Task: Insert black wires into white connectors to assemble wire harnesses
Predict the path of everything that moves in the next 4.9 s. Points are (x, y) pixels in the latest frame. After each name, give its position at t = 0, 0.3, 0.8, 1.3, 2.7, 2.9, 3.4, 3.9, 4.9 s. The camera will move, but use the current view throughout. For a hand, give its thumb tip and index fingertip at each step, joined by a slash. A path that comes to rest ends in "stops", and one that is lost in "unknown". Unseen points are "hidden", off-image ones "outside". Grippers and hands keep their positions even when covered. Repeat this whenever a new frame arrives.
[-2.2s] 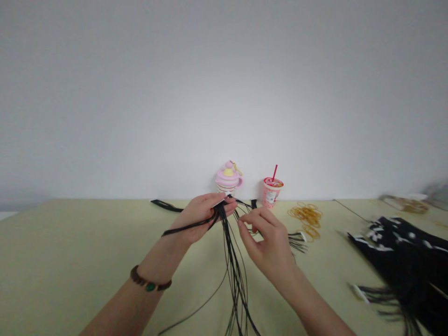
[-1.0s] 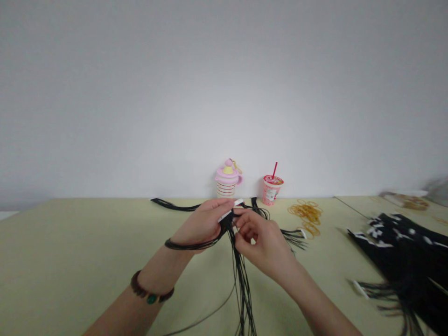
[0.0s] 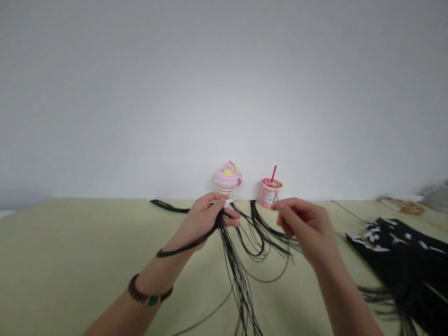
black wire harness with white connectors: (221, 220) (219, 222) (220, 223) (221, 226) (223, 229) (210, 213) (207, 210) (225, 221) (223, 223)
left hand: (230, 200)/(231, 201) (230, 203)/(232, 202) (232, 203)/(232, 206) (233, 208)/(234, 212) (237, 206)/(237, 211) (221, 192)/(221, 195) (217, 191)/(217, 192) (233, 197)/(235, 200) (234, 204)/(239, 202)
right hand: (278, 206)/(275, 211) (242, 226)/(242, 239) (241, 225)/(240, 238) (241, 226)/(238, 239) (240, 219)/(239, 232) (264, 204)/(257, 206) (256, 208)/(253, 213) (232, 230)/(225, 228) (233, 231)/(230, 237)

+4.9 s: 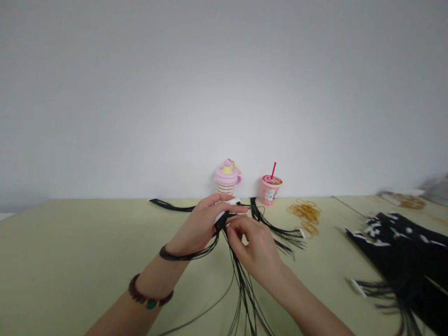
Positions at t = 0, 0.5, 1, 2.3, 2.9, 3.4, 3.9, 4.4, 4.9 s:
black wire harness with white connectors: (222, 222) (211, 214) (208, 212) (219, 236) (220, 238) (221, 240) (223, 243) (223, 242) (208, 231)
left hand: (232, 202)/(237, 200) (218, 188)/(219, 193) (216, 188)/(215, 195) (234, 197)/(232, 213) (234, 199)/(234, 215) (235, 200)/(236, 216) (238, 204)/(236, 218) (237, 201)/(236, 217) (220, 193)/(217, 204)
right hand: (232, 230)/(229, 235) (254, 237)/(249, 242) (359, 183)/(348, 183) (246, 222)/(245, 233) (245, 221)/(244, 235) (244, 220)/(242, 234) (242, 222)/(239, 233) (242, 216)/(240, 225) (254, 219)/(255, 205)

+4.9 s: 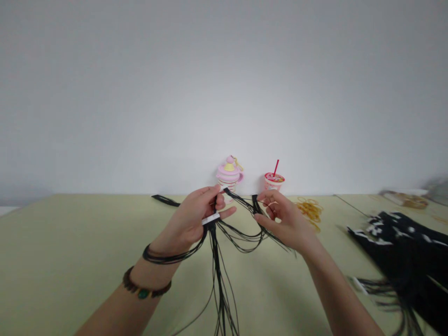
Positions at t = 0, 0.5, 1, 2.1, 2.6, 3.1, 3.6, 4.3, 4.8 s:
black wire harness with white connectors: (211, 226) (212, 224) (218, 226) (212, 219) (202, 214) (220, 231) (230, 240) stops
left hand: (224, 189)/(221, 199) (222, 187)/(219, 198) (228, 190)/(225, 203) (221, 185)/(216, 195) (208, 184)/(205, 187) (233, 192)/(230, 207) (242, 198)/(241, 221) (246, 200)/(243, 219) (246, 201)/(243, 214)
right hand: (257, 215)/(258, 201) (223, 280)/(217, 283) (225, 234)/(221, 247) (245, 241)/(234, 227) (399, 174)/(389, 173) (255, 214)/(254, 219) (248, 218)/(247, 228) (247, 214)/(247, 226) (246, 210)/(245, 221)

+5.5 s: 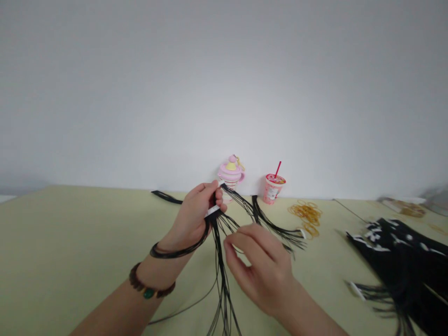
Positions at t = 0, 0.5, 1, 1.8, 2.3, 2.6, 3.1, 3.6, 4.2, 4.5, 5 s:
black wire harness with white connectors: (214, 217) (226, 226) (229, 229) (230, 230) (222, 221) (221, 220) (228, 229) (231, 235) (236, 241) (238, 244) (238, 245)
left hand: (223, 183)/(218, 192) (233, 188)/(228, 199) (236, 190)/(233, 204) (233, 191)/(232, 204) (223, 193)/(221, 196) (221, 193)/(220, 195) (234, 193)/(231, 201) (241, 194)/(238, 209) (249, 199)/(246, 215) (250, 202)/(248, 216) (251, 202)/(248, 217)
right hand: (234, 243)/(227, 237) (233, 233)/(230, 245) (238, 234)/(237, 252) (238, 234)/(236, 241) (279, 223)/(277, 228) (379, 192)/(377, 185) (285, 204)/(284, 210) (253, 217)/(254, 231) (254, 219)/(252, 229) (254, 219)/(252, 234) (254, 218)/(252, 233)

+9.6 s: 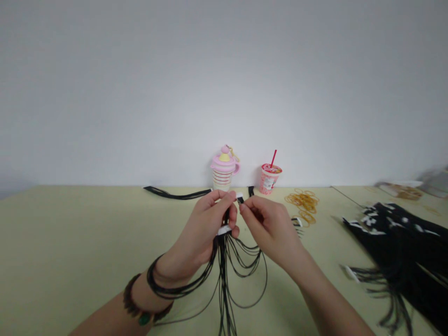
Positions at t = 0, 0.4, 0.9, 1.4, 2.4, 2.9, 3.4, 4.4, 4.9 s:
black wire harness with white connectors: (222, 238) (222, 238) (223, 238) (223, 238) (223, 239) (224, 238) (223, 238) (213, 232) (216, 235)

